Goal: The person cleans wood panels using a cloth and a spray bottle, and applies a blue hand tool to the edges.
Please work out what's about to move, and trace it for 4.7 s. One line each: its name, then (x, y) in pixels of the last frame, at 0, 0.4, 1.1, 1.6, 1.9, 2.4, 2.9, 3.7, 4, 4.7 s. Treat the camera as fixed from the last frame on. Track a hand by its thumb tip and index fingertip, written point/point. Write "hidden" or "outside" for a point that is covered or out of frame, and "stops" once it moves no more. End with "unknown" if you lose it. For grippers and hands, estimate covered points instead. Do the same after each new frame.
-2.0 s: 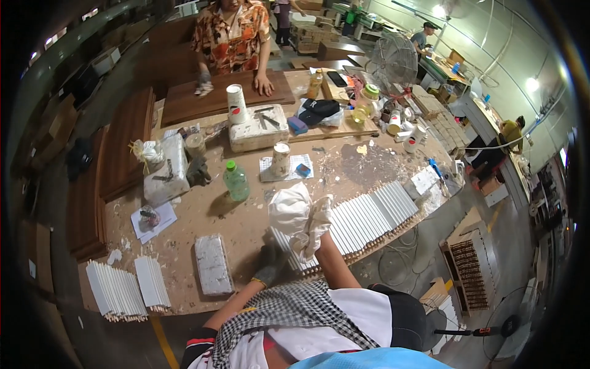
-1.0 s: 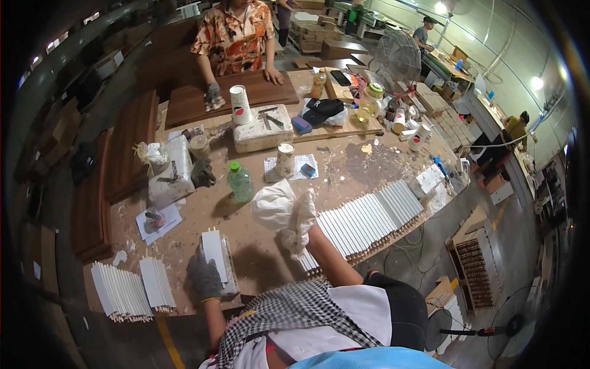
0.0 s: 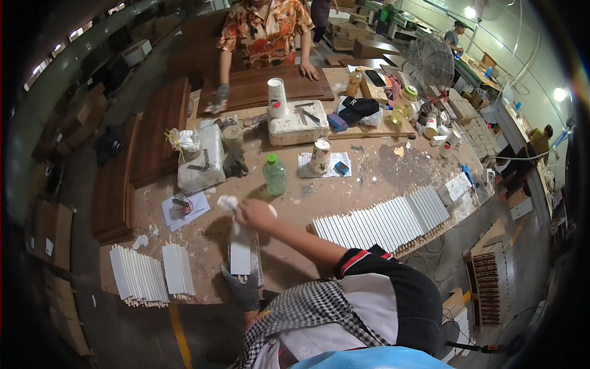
white cloth rag: (238, 207) (235, 230) (259, 151) (260, 158) (310, 166) (259, 150) (257, 182) (240, 261) (236, 150) (245, 263)
pair of white doweled panels: (241, 250) (240, 256) (241, 246) (242, 246) (243, 246) (242, 246) (242, 247) (243, 234) (243, 246) (242, 236)
green plastic bottle: (274, 175) (274, 175) (274, 175) (271, 179) (284, 145) (270, 172) (275, 167) stops
left hand: (255, 271)/(225, 264) (254, 270)/(230, 263) (253, 270)/(229, 264) (252, 271)/(228, 264) (254, 270)/(231, 264) (253, 272)/(231, 264) (254, 271)/(231, 265) (234, 270)/(231, 257) (254, 271)/(232, 264) (250, 270)/(229, 264)
right hand: (239, 216)/(241, 212) (241, 229)/(231, 216) (276, 159)/(266, 149) (270, 170)/(265, 156) (309, 147)/(303, 149) (270, 160)/(269, 150) (259, 174)/(254, 169) (242, 270)/(230, 260) (252, 136)/(250, 133) (245, 280)/(231, 275)

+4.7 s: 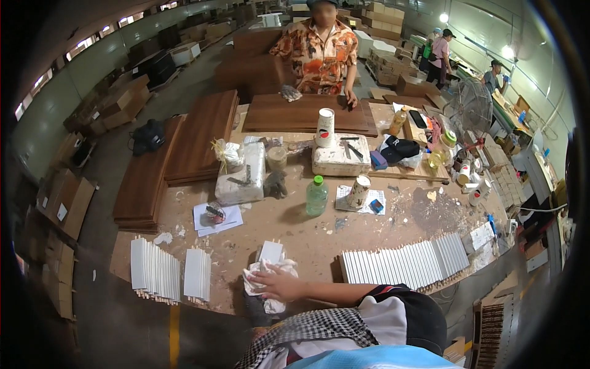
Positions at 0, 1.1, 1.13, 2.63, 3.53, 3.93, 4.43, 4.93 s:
white cloth rag: (267, 281) (294, 237) (293, 237) (315, 256) stops
pair of white doweled panels: (269, 256) (261, 265) (265, 263) (267, 272) (259, 267) (262, 268) (267, 259) (265, 261)
small blue block tool: (376, 206) (376, 206) (376, 206) (376, 206) (377, 200) (337, 233) (296, 243) (280, 243)
left hand: (270, 289)/(250, 279) (256, 293)/(250, 285) (255, 295)/(250, 286) (272, 293)/(248, 280) (262, 293)/(239, 279) (254, 284)/(248, 280) (253, 277)/(250, 270) (247, 276)/(251, 270)
right hand: (264, 297)/(252, 290) (270, 244)/(267, 243) (276, 236)/(274, 235) (328, 232)/(326, 218) (375, 202)/(379, 198) (345, 224)/(336, 229) (297, 247)/(299, 234) (286, 245)/(283, 231)

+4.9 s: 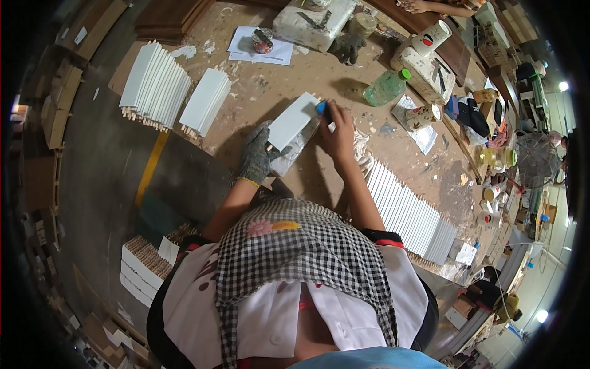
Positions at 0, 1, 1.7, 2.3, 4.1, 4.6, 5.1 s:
white cloth rag: (359, 151) (359, 151) (359, 151) (359, 151) (322, 128) (355, 116) (412, 180)
pair of white doweled panels: (292, 121) (290, 129) (290, 129) (286, 129) (285, 164) (300, 156) (209, 89)
small blue block tool: (324, 111) (362, 100) (335, 122) (369, 123) (420, 149) stops
left hand: (264, 128)/(271, 123) (262, 153)/(268, 138) (275, 152)/(262, 128) (270, 153)/(258, 128) (260, 164)/(262, 145) (277, 192)/(285, 155) (218, 105)/(196, 87)
right hand: (326, 116)/(333, 100) (364, 101)/(365, 93) (337, 134)/(336, 117) (371, 131)/(369, 120) (283, 137)/(295, 135) (366, 105)/(365, 100) (452, 180)/(444, 164)

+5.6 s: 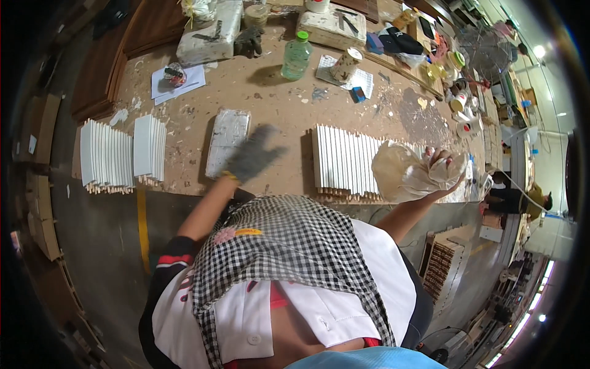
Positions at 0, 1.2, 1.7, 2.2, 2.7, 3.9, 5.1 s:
white cloth rag: (415, 173) hidden hidden (335, 174) (290, 42) (292, 27) (228, 158)
pair of white doweled panels: (318, 158) (314, 157) (317, 159) (303, 152) (229, 135) (219, 142) (233, 127)
left hand: (283, 153)/(270, 130) (315, 172)/(305, 165) (316, 166)/(303, 158) (298, 161)/(290, 159) (210, 146)/(207, 140) (217, 165)/(205, 160) (220, 166)/(210, 158)
right hand: (464, 169)/(448, 159) (327, 179)/(327, 157) (331, 177)/(325, 155) (335, 170)/(336, 160) (290, 45)/(297, 36) (292, 36)/(302, 25) (206, 160)/(200, 153)

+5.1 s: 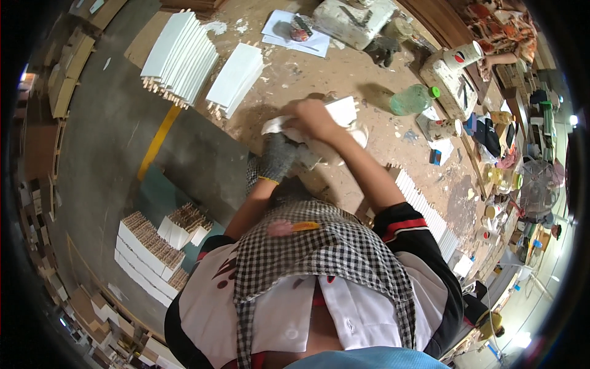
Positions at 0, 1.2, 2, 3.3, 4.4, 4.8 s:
white cloth rag: (309, 138) (293, 148) (371, 127) (370, 137) stops
pair of white doweled panels: (332, 114) (321, 115) (320, 123) stops
small blue block tool: (435, 157) (435, 157) (435, 157) (384, 170) (370, 172) (390, 164)
paint-stained paper cup: (445, 128) (445, 128) (445, 128) (445, 128) (473, 168) (465, 172)
left hand: (296, 140)/(290, 127) (260, 113)/(287, 116) (287, 132)/(281, 125) (355, 180)/(361, 166) (373, 181)/(364, 164) (388, 173)/(391, 146)
right hand: (287, 126)/(285, 116) (296, 167)/(290, 152) (393, 103)/(388, 106) (387, 182)/(386, 164) (471, 163)/(484, 164) (456, 140)/(457, 139)

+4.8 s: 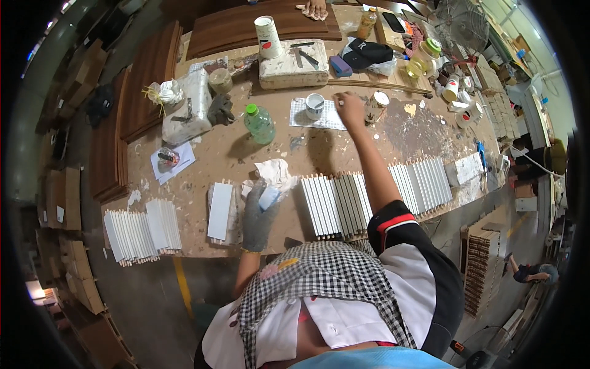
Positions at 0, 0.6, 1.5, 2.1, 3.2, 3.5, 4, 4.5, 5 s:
pair of white doweled panels: (219, 210) (219, 210) (219, 210) (219, 210) (219, 210) (219, 210) (219, 210) (219, 213) (210, 222)
small blue block tool: (268, 197) (303, 136) (305, 118) (306, 112) (305, 132) (344, 120) (348, 117) (340, 119) (260, 202)
thin metal blade: hidden (318, 107) (332, 110) (328, 117) hidden hidden hidden hidden hidden
left hand: (276, 202)/(262, 182) (308, 142)/(299, 131) (313, 120)/(304, 110) (318, 114)/(302, 106) (309, 136)/(306, 130) (320, 151)/(311, 138) (193, 246)/(186, 242) (233, 234)/(209, 233) (223, 235)/(208, 233)
right hand: (334, 98)/(336, 95) (323, 104)/(321, 103) (341, 111)/(343, 112) (336, 118)/(336, 120) (324, 130)/(325, 126) (341, 122)/(344, 116) (345, 117)/(347, 111) (346, 118)/(337, 119) (264, 204)/(254, 200)

